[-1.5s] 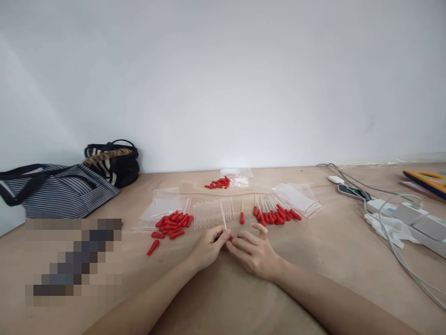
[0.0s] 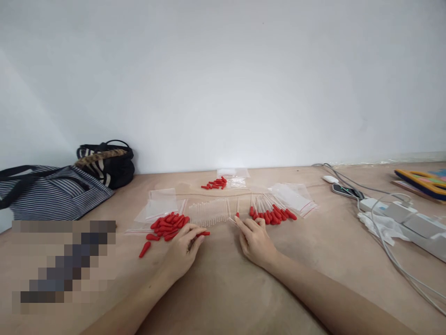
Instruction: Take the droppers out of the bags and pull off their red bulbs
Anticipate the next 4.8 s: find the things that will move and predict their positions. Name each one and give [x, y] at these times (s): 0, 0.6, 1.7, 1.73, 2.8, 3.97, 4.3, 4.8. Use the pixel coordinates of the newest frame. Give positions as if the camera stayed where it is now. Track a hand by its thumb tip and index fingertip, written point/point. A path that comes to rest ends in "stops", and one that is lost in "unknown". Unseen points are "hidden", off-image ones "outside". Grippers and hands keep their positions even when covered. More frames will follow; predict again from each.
red rubber bulb: [204, 234] [161, 224] hidden hidden hidden hidden hidden hidden
clear glass dropper tube: [233, 220] [229, 209] hidden hidden hidden hidden hidden hidden
red rubber bulb: [237, 215] hidden hidden hidden [228, 245] [228, 251] [214, 242] [162, 240]
clear glass dropper tube: [238, 204] hidden hidden hidden [235, 244] [237, 251] [247, 226] [234, 206]
left hand: [201, 234]/[207, 232] [168, 222]/[166, 222] [212, 245]/[216, 249] [212, 245]/[216, 249] [229, 245]/[231, 246] [223, 251]/[224, 258] [212, 244]/[216, 242] [161, 243]/[165, 241]
right hand: [243, 230]/[234, 220] [233, 210]/[230, 212] [242, 210]/[240, 207] [242, 210]/[240, 207] [240, 245]/[236, 239] [243, 249]/[244, 251] [258, 233]/[250, 227] [243, 219]/[236, 212]

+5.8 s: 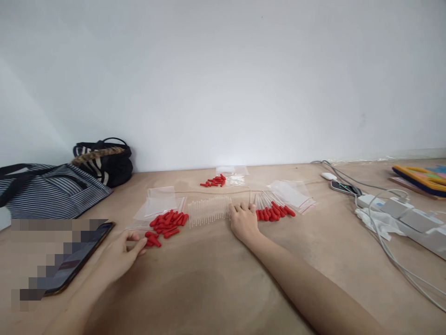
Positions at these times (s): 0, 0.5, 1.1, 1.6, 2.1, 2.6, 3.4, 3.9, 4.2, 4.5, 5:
red rubber bulb: hidden hidden hidden [230, 241] [228, 236] [228, 242] [211, 234] [216, 232] [193, 216] [164, 213] hidden
clear glass dropper tube: hidden hidden hidden [239, 222] [235, 231] [238, 241] [247, 232] [237, 207] [233, 204] [232, 206] [235, 211]
left hand: [147, 238]/[139, 242] [196, 246]/[195, 245] [227, 235]/[229, 237] [233, 232]/[235, 229] [227, 237]/[235, 231] [224, 241]/[226, 247] [212, 234]/[216, 242] [212, 233]/[220, 229] [189, 220]/[189, 217] [161, 215]/[158, 214] [182, 221]/[181, 219]
right hand: [236, 214]/[231, 208] [257, 228]/[254, 225] [259, 223]/[249, 220] [239, 248]/[230, 245] [243, 234]/[236, 228] [243, 239]/[243, 241] [253, 234]/[250, 235] [244, 216]/[239, 216] [237, 210]/[235, 212] [234, 209]/[234, 214] [246, 216]/[245, 219]

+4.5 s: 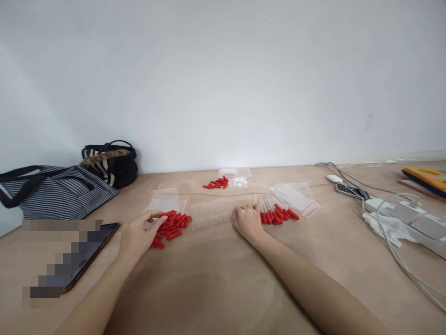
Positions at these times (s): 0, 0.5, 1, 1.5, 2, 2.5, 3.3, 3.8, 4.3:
red rubber bulb: hidden hidden hidden [260, 217] [231, 246] [225, 242] [220, 237] [195, 238] [175, 237]
clear glass dropper tube: hidden hidden hidden hidden [234, 225] [235, 239] [239, 240] [245, 218] [238, 208]
left hand: [164, 216]/[162, 215] [184, 223]/[184, 220] [229, 244]/[230, 248] [228, 243]/[233, 244] [234, 238]/[237, 233] [229, 242]/[234, 239] [220, 237]/[220, 248] [193, 239]/[200, 235] [182, 235]/[179, 235]
right hand: [237, 212]/[237, 216] [249, 218]/[247, 221] [267, 225]/[260, 215] [262, 221]/[256, 217] [235, 253]/[228, 253] [236, 245]/[233, 235] [245, 240]/[244, 246] [253, 222]/[250, 224] [242, 212]/[241, 216]

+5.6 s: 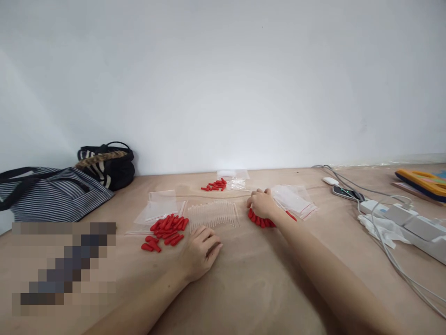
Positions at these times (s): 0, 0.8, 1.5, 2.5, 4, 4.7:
red rubber bulb: [256, 220] [239, 243] [230, 247] [218, 238] hidden hidden
clear glass dropper tube: hidden [246, 227] [238, 245] [241, 212] stops
red rubber bulb: hidden [249, 216] [249, 216] hidden [249, 218] [229, 233]
clear glass dropper tube: hidden hidden [253, 204] [253, 204] hidden [239, 234]
left hand: [219, 244]/[220, 247] [220, 246]/[223, 242] [231, 250]/[236, 243] [214, 241]/[222, 232] [211, 251]/[217, 253] [227, 238]/[230, 235]
right hand: [255, 206]/[249, 209] [242, 231]/[236, 230] [240, 246]/[234, 244] [250, 221]/[239, 216] [254, 218]/[248, 218] [231, 235]/[230, 235]

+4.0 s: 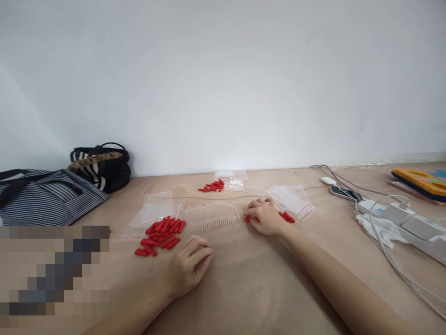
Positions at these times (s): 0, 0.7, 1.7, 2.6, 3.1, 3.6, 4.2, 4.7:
red rubber bulb: [247, 219] [228, 235] [222, 247] [178, 240] [149, 241] hidden hidden hidden
clear glass dropper tube: hidden [237, 236] [232, 245] [240, 211] [241, 216] stops
red rubber bulb: hidden hidden hidden hidden hidden hidden [251, 216] [226, 240]
left hand: [209, 254]/[215, 256] [226, 240]/[229, 237] [217, 244]/[218, 254] [181, 242]/[181, 237] [155, 241]/[156, 237] [217, 249]/[220, 252] [220, 243]/[221, 248] [223, 249]/[226, 240]
right hand: [253, 219]/[247, 220] [230, 237]/[228, 237] [241, 245]/[240, 251] [242, 212]/[242, 218] [247, 210]/[246, 213] [259, 220]/[254, 222] [256, 215]/[252, 220] [229, 246]/[227, 245]

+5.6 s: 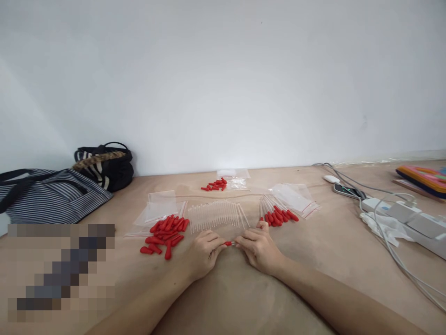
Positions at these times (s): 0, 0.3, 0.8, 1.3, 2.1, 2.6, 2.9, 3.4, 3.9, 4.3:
red rubber bulb: [227, 243] [219, 239] [182, 222] [155, 242] hidden hidden hidden hidden hidden hidden
clear glass dropper tube: [236, 243] [237, 239] [250, 209] [245, 211] [246, 215] [246, 215] hidden hidden hidden hidden
red rubber bulb: hidden hidden hidden hidden hidden [260, 221] [247, 239] [229, 249] [228, 245] [229, 249]
left hand: [225, 244]/[228, 249] [220, 240]/[223, 247] [184, 226]/[187, 217] [160, 242]/[160, 239] [224, 248]/[228, 248] [225, 249]/[228, 253] [226, 250]/[230, 246] [226, 253]/[227, 256] [228, 248]/[235, 245] [225, 251]/[233, 249]
right hand: [238, 242]/[236, 246] [244, 238]/[240, 244] [258, 217]/[246, 210] [247, 208]/[244, 211] [256, 209]/[252, 212] [264, 224]/[254, 226] [254, 234]/[244, 238] [235, 256]/[233, 250] [240, 245]/[236, 244] [238, 250]/[236, 252]

